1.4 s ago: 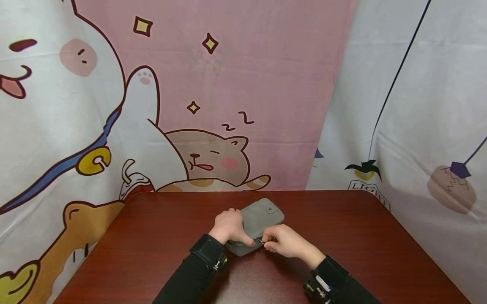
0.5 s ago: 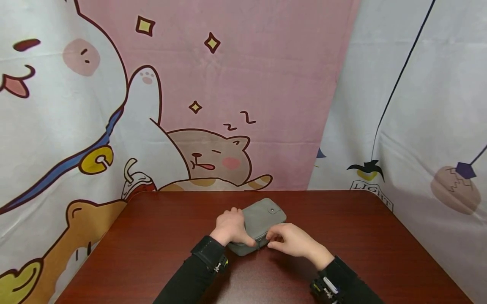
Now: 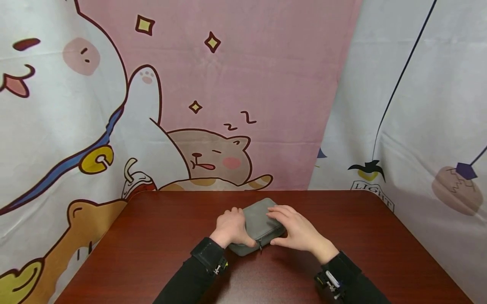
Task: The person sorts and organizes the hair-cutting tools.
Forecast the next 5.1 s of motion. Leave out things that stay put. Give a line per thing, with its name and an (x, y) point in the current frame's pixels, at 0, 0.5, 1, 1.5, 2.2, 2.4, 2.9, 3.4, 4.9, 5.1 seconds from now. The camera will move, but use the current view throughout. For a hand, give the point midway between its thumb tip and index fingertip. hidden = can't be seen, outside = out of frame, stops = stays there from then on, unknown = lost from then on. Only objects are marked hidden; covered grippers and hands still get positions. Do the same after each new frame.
gray zippered case: (257, 225) (260, 230) (263, 234) (264, 237) (264, 236) (265, 235) (268, 232) (270, 230) stops
left hand: (250, 228) (253, 230) (257, 234) (258, 235) (259, 235) (259, 234) (256, 228) (248, 225) (254, 243) (255, 246)

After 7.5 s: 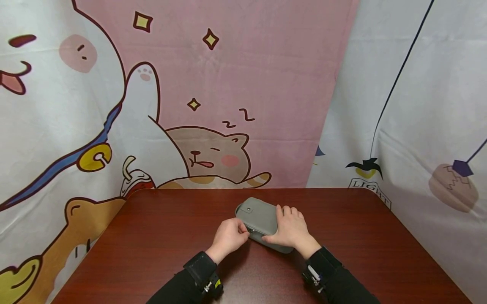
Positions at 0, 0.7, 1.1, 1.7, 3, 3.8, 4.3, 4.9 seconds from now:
left hand: (249, 236) (246, 235) (241, 232) (233, 227) (231, 219) stops

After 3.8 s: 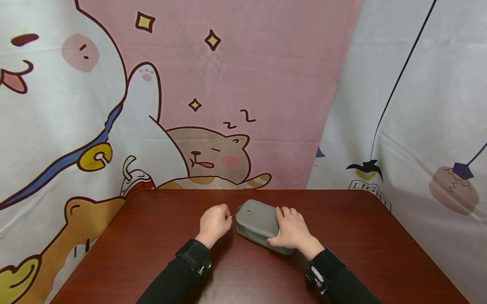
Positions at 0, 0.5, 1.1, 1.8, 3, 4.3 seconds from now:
gray zippered case: (267, 226) (267, 228) (266, 230) (264, 232) (264, 232) (256, 226)
left hand: (231, 219) (231, 220) (231, 220) (231, 218) (240, 211) (224, 210)
right hand: (275, 225) (275, 225) (273, 228) (273, 229) (273, 230) (264, 224)

